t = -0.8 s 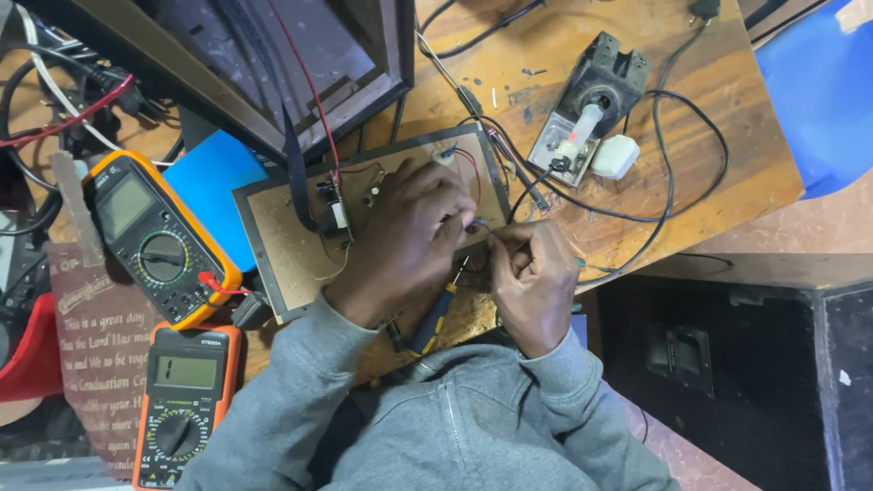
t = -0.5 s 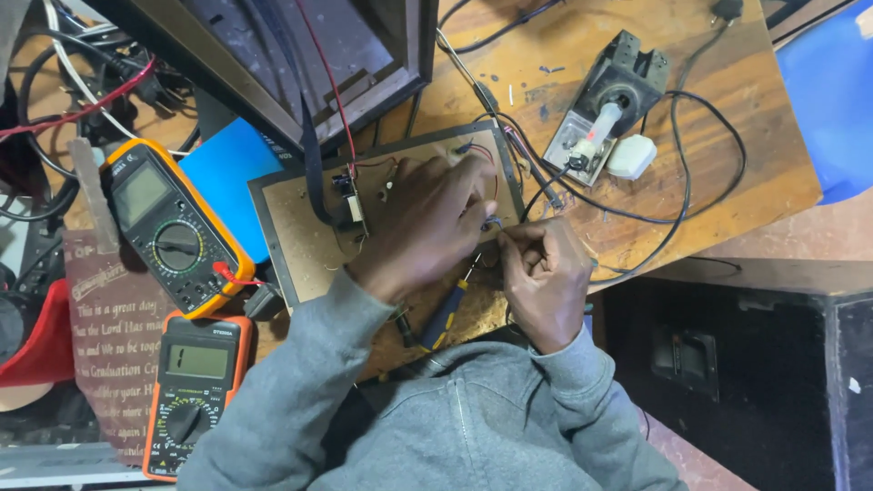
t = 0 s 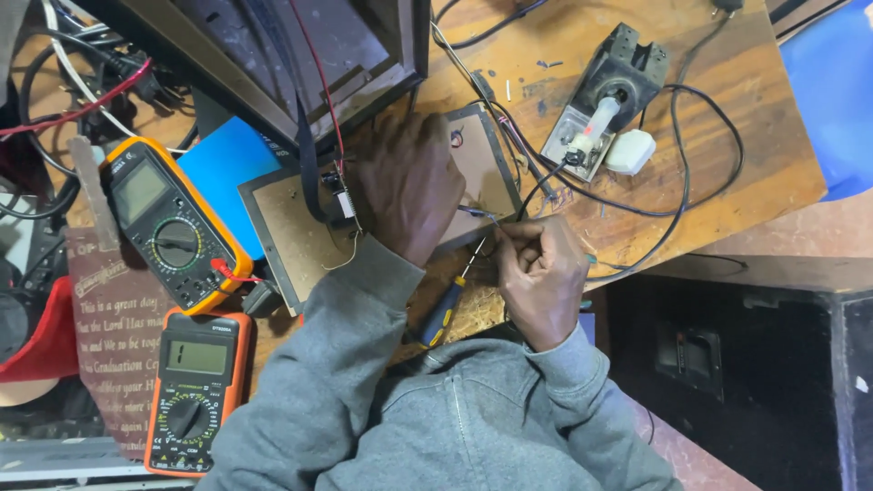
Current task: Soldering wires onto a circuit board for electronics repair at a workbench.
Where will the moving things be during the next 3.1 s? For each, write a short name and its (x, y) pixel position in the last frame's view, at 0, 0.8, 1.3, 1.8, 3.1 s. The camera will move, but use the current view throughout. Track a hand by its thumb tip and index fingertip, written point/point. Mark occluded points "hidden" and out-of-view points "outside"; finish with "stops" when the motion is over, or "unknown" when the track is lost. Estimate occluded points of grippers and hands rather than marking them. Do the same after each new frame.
left hand: (439, 153)/(439, 153) (487, 189)/(491, 202) (478, 172)/(479, 169) (480, 200)/(473, 208) (483, 247)/(492, 193)
right hand: (506, 230)/(507, 226) (498, 210)/(501, 205) (497, 199)/(493, 206) (503, 204)/(503, 212) (569, 193)/(573, 204)

